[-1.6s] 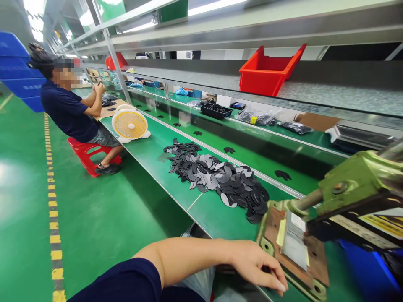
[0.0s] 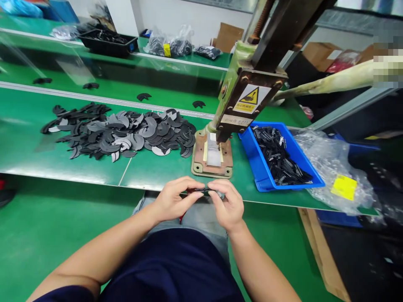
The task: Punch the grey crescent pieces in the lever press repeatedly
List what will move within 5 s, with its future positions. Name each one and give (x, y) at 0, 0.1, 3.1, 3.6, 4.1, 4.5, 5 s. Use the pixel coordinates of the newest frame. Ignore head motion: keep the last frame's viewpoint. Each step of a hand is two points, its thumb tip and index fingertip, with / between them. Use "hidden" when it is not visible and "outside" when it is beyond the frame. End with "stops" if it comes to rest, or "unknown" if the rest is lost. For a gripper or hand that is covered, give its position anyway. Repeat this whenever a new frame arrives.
cream press lever handle: (343, 81) (343, 81) (295, 152) (293, 149) stops
dark grey crescent piece: hidden hidden hidden (165, 110) (184, 132) (203, 148) (203, 143)
left hand: (200, 195)/(204, 188) (200, 195)/(204, 188) (168, 127)/(166, 120) (171, 108)/(168, 110) (186, 133)/(187, 131) (200, 152)/(198, 152) (202, 141)/(197, 147)
right hand: (211, 193)/(209, 187) (211, 193)/(209, 186) (303, 185)/(282, 184) (302, 179)/(286, 184) stops

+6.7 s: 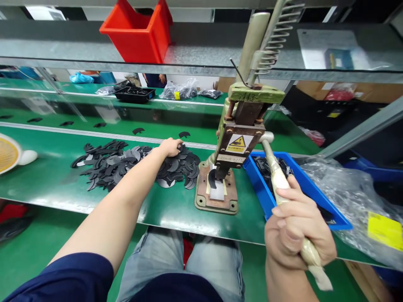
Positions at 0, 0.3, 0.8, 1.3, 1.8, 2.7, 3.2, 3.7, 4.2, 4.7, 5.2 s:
cream press lever handle: (281, 186) (282, 185) (285, 191) (287, 190) (287, 191) (280, 190) (281, 185) (353, 127) stops
thin black plastic clip: hidden hidden hidden hidden hidden hidden hidden (196, 187) (207, 215) (204, 211) (202, 210)
dark grey crescent piece: (212, 178) (212, 178) (212, 178) (212, 178) (212, 178) (212, 178) (212, 178) (195, 187) (201, 216) (199, 209) (200, 203)
grey crescent piece: (180, 147) (184, 144) (186, 187) (198, 168) (201, 172) (207, 172) (209, 173) (185, 184) (190, 206) (191, 202) (197, 218)
left hand: (179, 151)/(183, 144) (183, 144)/(183, 142) (184, 192)/(187, 190) (200, 169)/(200, 173) (206, 180)/(199, 177) (213, 176)/(205, 177) (213, 177)/(209, 177) (191, 183)/(183, 186) (199, 211)/(190, 212) (196, 203)/(187, 206) (199, 208)/(188, 214)
right hand: (290, 224)/(281, 229) (291, 226)/(280, 228) (291, 226)/(281, 228) (295, 229)/(281, 229) (293, 228)/(282, 230) (293, 226)/(279, 229) (306, 216)/(296, 226) (275, 180)/(290, 170) (199, 212)/(202, 212) (201, 214)/(200, 210) (205, 218)/(200, 214)

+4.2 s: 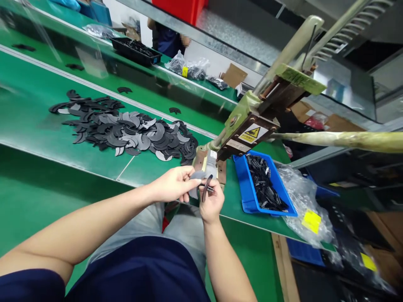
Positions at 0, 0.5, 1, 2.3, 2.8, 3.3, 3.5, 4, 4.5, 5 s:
dark grey crescent piece: (207, 187) (204, 182) (204, 178) hidden hidden hidden hidden hidden hidden hidden
grey crescent piece: (197, 178) (195, 175) (197, 190) hidden hidden hidden hidden hidden hidden hidden
thin black plastic clip: hidden hidden hidden hidden hidden (270, 179) (278, 180) (209, 192) (197, 190) (196, 196)
left hand: (206, 182)/(194, 183) (203, 176)/(191, 178) (202, 182)/(191, 185) (190, 156)/(194, 156) (193, 158)/(191, 160) (192, 163)/(190, 164) (191, 163)/(189, 164) (204, 198)/(210, 190) (195, 193)/(198, 188) (193, 199)/(195, 194)

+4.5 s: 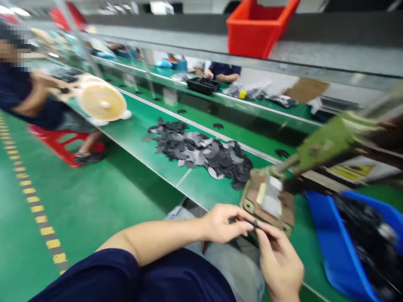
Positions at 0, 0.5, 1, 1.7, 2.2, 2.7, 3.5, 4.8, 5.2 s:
cream press lever handle: outside outside outside outside outside (388, 242) (379, 243) (375, 240) (387, 240)
thin black plastic clip: (251, 224) (250, 231) (248, 233) (257, 201) (271, 195) (271, 194) hidden hidden hidden
dark grey crescent piece: hidden hidden hidden hidden hidden hidden (237, 146) (266, 193) (266, 189)
left hand: (252, 228)/(253, 222) (247, 234)/(250, 228) (246, 236)/(250, 230) (264, 202)/(258, 198) (270, 195)/(270, 197) (259, 172)/(259, 173) (238, 149)/(235, 146) (276, 194)/(268, 189) (277, 195)/(269, 190)
right hand: (255, 229)/(256, 221) (256, 238)/(256, 230) (256, 242)/(256, 233) (372, 252)/(396, 242) unknown

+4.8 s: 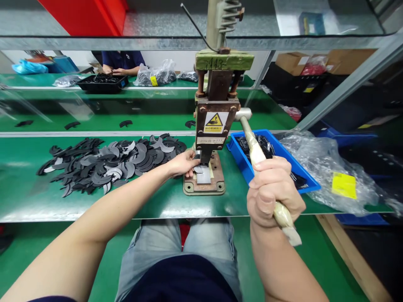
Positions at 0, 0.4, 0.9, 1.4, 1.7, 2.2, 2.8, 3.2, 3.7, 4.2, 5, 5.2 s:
cream press lever handle: (258, 158) (256, 155) (257, 155) (256, 154) (258, 156) (257, 154) (257, 156) (256, 156) (256, 157) (256, 157) (339, 76) (339, 76)
thin black plastic clip: hidden hidden hidden hidden hidden hidden hidden hidden hidden hidden (191, 168) (196, 184)
dark grey crescent piece: (197, 164) (197, 161) (197, 160) (200, 162) (200, 162) (200, 162) (200, 162) (200, 162) (200, 162) (200, 162) (191, 167) (194, 184)
grey crescent piece: hidden hidden hidden hidden (163, 141) (165, 147) (179, 147) (189, 159) (193, 158) (192, 160) (183, 167) (181, 182)
left hand: (203, 161)/(197, 160) (205, 161)/(199, 160) (202, 164)/(199, 161) (194, 158)/(193, 160) (159, 145)/(159, 138) (160, 147)/(160, 143) (181, 150)/(176, 147) (193, 159)/(187, 161) (199, 161)/(191, 160) (199, 162)/(188, 160) (190, 163)/(182, 165) (190, 179)/(182, 180)
right hand: (261, 187)/(256, 197) (259, 185)/(257, 196) (262, 189)/(257, 197) (260, 188)/(256, 196) (259, 188)/(257, 196) (260, 188)/(258, 195) (259, 187)/(257, 196) (261, 189)/(258, 196) (264, 189)/(257, 197) (262, 189)/(257, 196) (233, 165)/(241, 155) (189, 185)/(194, 182)

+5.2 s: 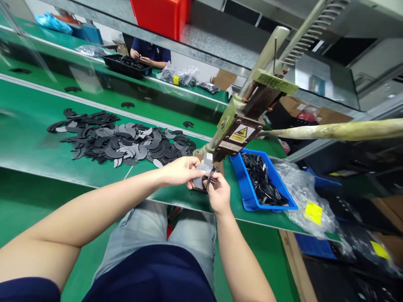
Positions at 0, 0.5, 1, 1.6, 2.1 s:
thin black plastic clip: (211, 180) (209, 185) (211, 192) (223, 190) hidden
dark grey crescent piece: (210, 179) (206, 182) (211, 182) (225, 185) hidden
grey crescent piece: (201, 174) (198, 179) (204, 193) (219, 191) hidden
left hand: (211, 174)/(200, 173) (208, 177)/(198, 175) (210, 186)/(196, 187) (210, 188)/(216, 180) (189, 169)/(190, 167)
right hand: (204, 179)/(206, 178) (205, 187)/(203, 185) (210, 195)/(207, 193) (237, 184)/(233, 180) unknown

